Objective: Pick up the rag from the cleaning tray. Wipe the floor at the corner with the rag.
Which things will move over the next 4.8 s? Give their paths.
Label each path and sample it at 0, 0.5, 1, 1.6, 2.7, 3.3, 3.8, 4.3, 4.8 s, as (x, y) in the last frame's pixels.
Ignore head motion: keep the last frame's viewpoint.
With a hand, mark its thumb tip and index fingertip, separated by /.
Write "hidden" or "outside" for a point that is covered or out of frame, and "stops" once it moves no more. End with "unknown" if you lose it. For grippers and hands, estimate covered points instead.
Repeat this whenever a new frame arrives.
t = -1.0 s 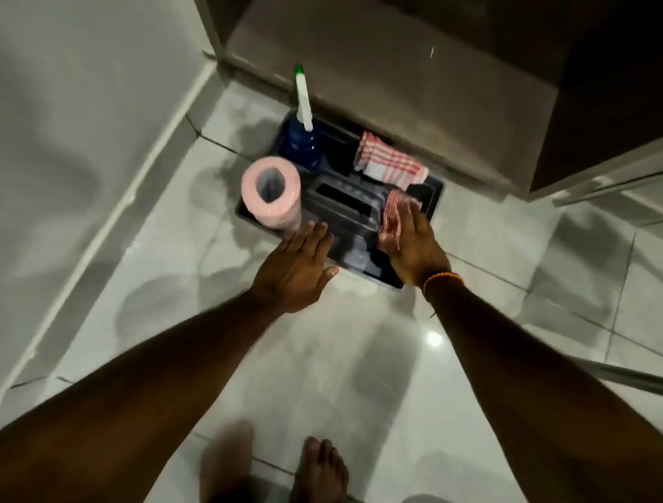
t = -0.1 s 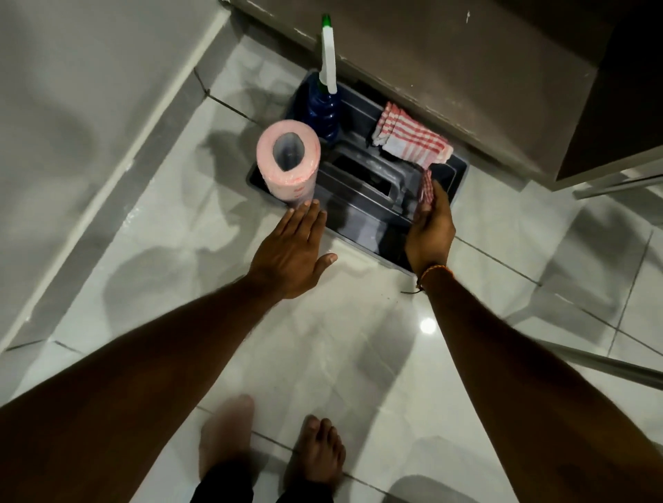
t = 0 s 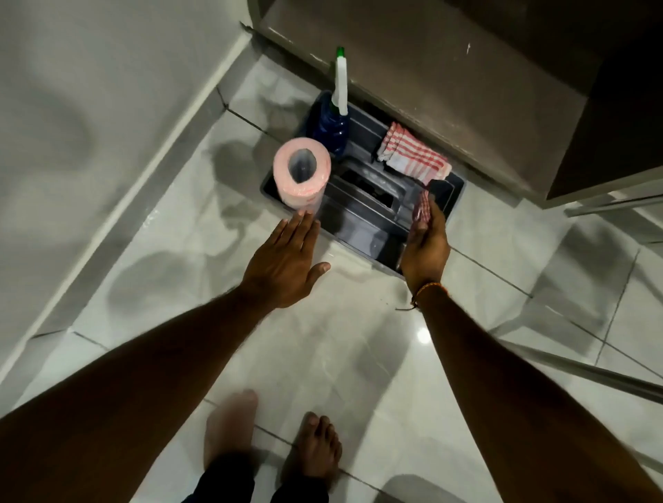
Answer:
small red checked rag: (423, 208) (272, 259) (194, 257) (231, 132) (98, 307) (214, 139) (112, 277) (179, 229) (238, 124)
left hand: (327, 261)/(311, 221) (172, 337)/(143, 302) (161, 372)/(128, 350) (163, 365)/(127, 345) (157, 367)/(126, 345) (168, 365)/(129, 346) (165, 369)/(130, 346) (166, 366)/(127, 346) (165, 358)/(133, 350)
right hand: (419, 223)/(427, 203) (284, 273)/(268, 241) (197, 287)/(183, 263) (215, 151)/(226, 125) (122, 316)/(87, 312) (199, 159)/(216, 148) (123, 312)/(101, 282) (189, 251)/(170, 232) (221, 135)/(228, 109)

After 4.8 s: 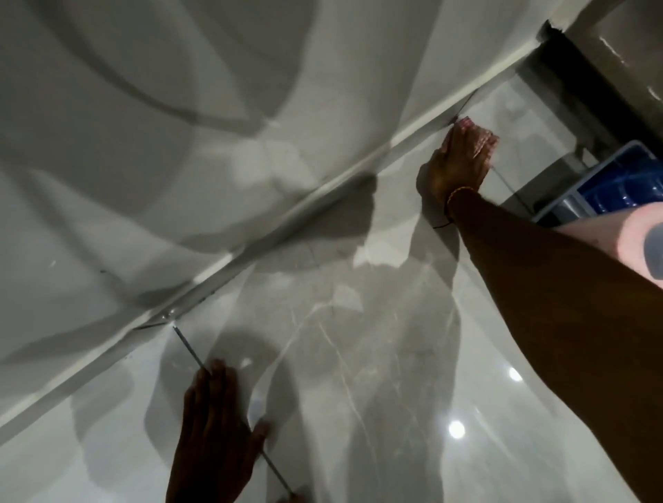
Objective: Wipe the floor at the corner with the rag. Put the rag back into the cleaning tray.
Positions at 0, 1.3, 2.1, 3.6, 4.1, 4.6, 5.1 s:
small red checked rag: (476, 142) (295, 253) (337, 221) (382, 194) (222, 329) (533, 413) outside
left hand: (267, 414)/(224, 375) (262, 424)/(219, 374) (263, 425)/(221, 375) (262, 425)/(222, 373) (260, 430)/(222, 378) (377, 501)/(310, 377) outside/(634, 374)
right hand: (447, 149)/(468, 121) (302, 281)/(277, 258) (305, 253)/(324, 219) (349, 220)/(373, 185) (245, 362)/(206, 338) (569, 490)/(517, 403) outside

